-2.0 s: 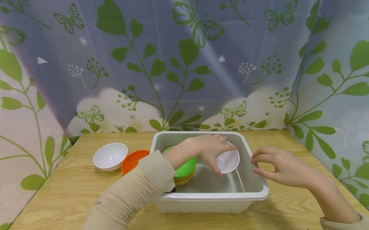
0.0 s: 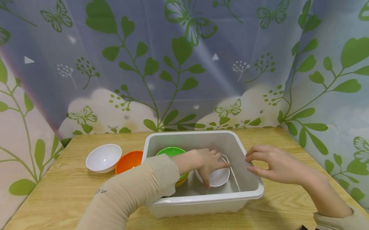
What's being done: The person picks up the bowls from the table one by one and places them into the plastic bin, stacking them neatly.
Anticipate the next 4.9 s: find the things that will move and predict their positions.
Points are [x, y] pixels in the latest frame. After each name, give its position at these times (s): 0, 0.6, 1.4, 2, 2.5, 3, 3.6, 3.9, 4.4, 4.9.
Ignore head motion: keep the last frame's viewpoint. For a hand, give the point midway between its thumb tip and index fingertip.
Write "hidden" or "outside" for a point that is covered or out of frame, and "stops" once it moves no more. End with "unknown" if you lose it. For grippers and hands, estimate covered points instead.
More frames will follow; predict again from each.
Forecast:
left hand: [218, 174] [221, 171] [219, 146] [193, 116] [153, 102] [132, 125] [139, 154] [140, 162] [142, 164] [145, 164]

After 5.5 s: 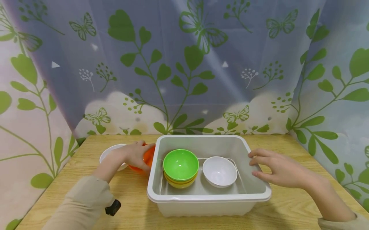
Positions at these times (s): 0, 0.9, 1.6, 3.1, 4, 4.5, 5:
orange bowl: [142, 158] [136, 143] [135, 129] [177, 118] [199, 126] [205, 132] [210, 139]
left hand: [156, 155] [147, 141] [146, 127] [186, 117] [206, 127] [211, 133] [215, 140]

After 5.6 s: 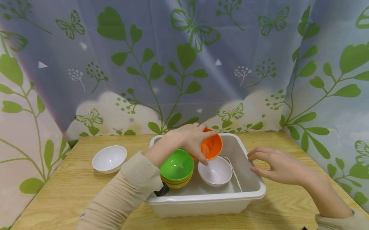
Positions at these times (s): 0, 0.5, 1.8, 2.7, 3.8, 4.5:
orange bowl: [205, 145] [207, 150] [220, 154] [215, 165] [215, 167] hidden
left hand: [212, 146] [214, 150] [224, 157] [222, 166] [220, 169] unknown

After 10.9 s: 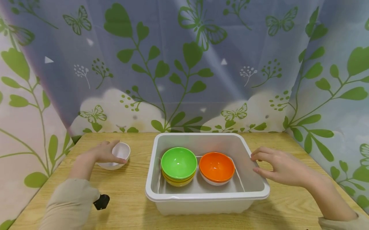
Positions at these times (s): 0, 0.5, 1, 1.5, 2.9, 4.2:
white bowl: [114, 156] [114, 156] [112, 156] [108, 145] [130, 109] [172, 107]
left hand: [126, 149] [124, 152] [122, 152] [120, 142] [136, 109] [176, 108]

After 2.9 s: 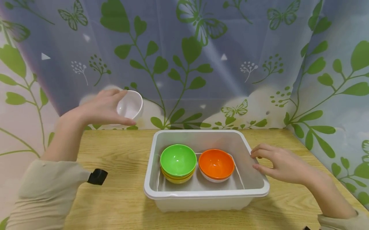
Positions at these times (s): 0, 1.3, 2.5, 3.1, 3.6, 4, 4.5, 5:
white bowl: [125, 107] [168, 104] [197, 118] [206, 130] [213, 140] [215, 147] [218, 152] [218, 160]
left hand: [134, 107] [175, 105] [201, 119] [210, 131] [216, 142] [219, 148] [223, 154] [223, 161]

